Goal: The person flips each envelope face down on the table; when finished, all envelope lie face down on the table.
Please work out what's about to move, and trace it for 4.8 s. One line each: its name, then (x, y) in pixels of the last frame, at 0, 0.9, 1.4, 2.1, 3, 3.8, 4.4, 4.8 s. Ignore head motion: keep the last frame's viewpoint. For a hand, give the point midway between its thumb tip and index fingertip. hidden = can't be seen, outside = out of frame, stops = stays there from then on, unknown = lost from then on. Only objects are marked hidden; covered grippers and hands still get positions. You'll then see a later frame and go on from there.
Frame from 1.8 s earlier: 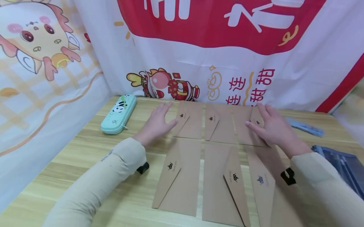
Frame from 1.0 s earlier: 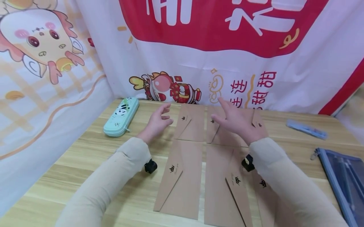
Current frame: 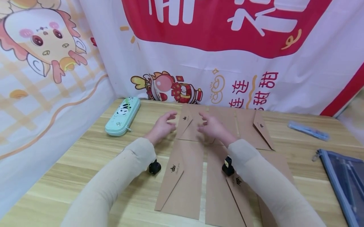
brown paper envelope: (191, 122) (192, 122) (187, 120) (183, 113) (191, 114) (191, 112) (191, 111) (186, 102)
left hand: (174, 120) (176, 122) (171, 120) (171, 109) (186, 104) (186, 104) (188, 108) (180, 111)
right hand: (195, 120) (197, 125) (193, 126) (185, 126) (190, 114) (183, 120) (191, 119) (198, 113)

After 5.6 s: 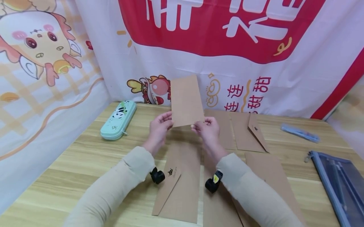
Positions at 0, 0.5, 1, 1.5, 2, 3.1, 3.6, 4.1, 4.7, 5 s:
brown paper envelope: (187, 101) (186, 113) (187, 124) stops
brown paper envelope: (224, 129) (224, 129) (224, 129) (224, 129) (224, 129) (224, 129) (224, 129) (220, 128) (213, 125) (209, 123)
left hand: (171, 117) (169, 124) (170, 130) (169, 131) (178, 124) (208, 132) (208, 134) (207, 131) (200, 126) (196, 122)
right hand: (196, 121) (193, 127) (191, 139) (192, 137) (202, 124) (231, 131) (230, 133) (230, 134) (221, 134) (213, 135)

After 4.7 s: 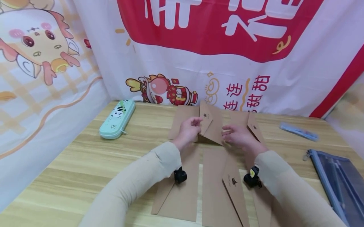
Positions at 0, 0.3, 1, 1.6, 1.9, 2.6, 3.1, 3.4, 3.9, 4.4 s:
brown paper envelope: (211, 123) (207, 121) (208, 121) (212, 121) (211, 120) (213, 116) (211, 112) (212, 106) (216, 107) (213, 109)
left hand: (199, 125) (195, 121) (207, 116) (212, 116) (210, 114) (212, 112) (204, 114) (198, 116) (201, 119) (199, 119)
right hand: (220, 133) (212, 134) (208, 133) (209, 125) (206, 122) (215, 121) (223, 117) (227, 115) (231, 119) (229, 121)

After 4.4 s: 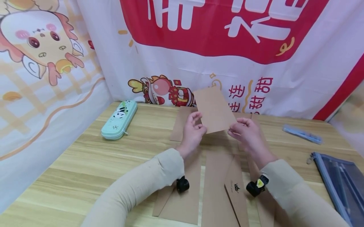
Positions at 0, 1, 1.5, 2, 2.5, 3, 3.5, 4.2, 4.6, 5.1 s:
brown paper envelope: (216, 110) (218, 125) (218, 128) (214, 126) stops
brown paper envelope: (256, 127) (256, 127) (256, 127) (256, 127) (256, 127) (256, 127) (247, 133) (243, 130) (242, 130) (245, 130)
left hand: (201, 120) (203, 130) (204, 133) (213, 125) (232, 126) (235, 140) (238, 141) (235, 134) (237, 130) (243, 126)
right hand: (231, 123) (228, 136) (229, 140) (241, 128) (269, 125) (270, 137) (265, 138) (258, 141) (249, 142) (246, 142)

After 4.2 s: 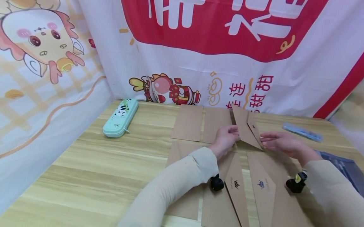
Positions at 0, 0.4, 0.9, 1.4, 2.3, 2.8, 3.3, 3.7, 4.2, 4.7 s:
brown paper envelope: (247, 127) (245, 126) (247, 126) (246, 123) (246, 123) (246, 119) (252, 110) (252, 111) (252, 112) (253, 122)
left hand: (236, 132) (238, 128) (244, 124) (247, 121) (246, 121) (247, 125) (234, 127) (236, 128) (236, 128) (237, 134)
right hand: (258, 139) (250, 140) (247, 140) (246, 134) (245, 130) (257, 127) (271, 123) (270, 127) (268, 129) (268, 134)

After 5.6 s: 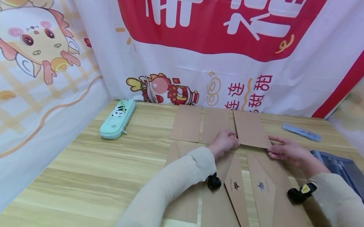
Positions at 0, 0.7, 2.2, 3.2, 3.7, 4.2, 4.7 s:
brown paper envelope: (184, 198) (184, 198) (184, 198) (184, 198) (166, 189) (163, 190) (159, 183)
left hand: (235, 139) (236, 137) (172, 143) (161, 159) (155, 156) (150, 155) (155, 150)
right hand: (265, 142) (271, 141) (215, 147) (193, 159) (187, 159) (183, 160) (176, 161)

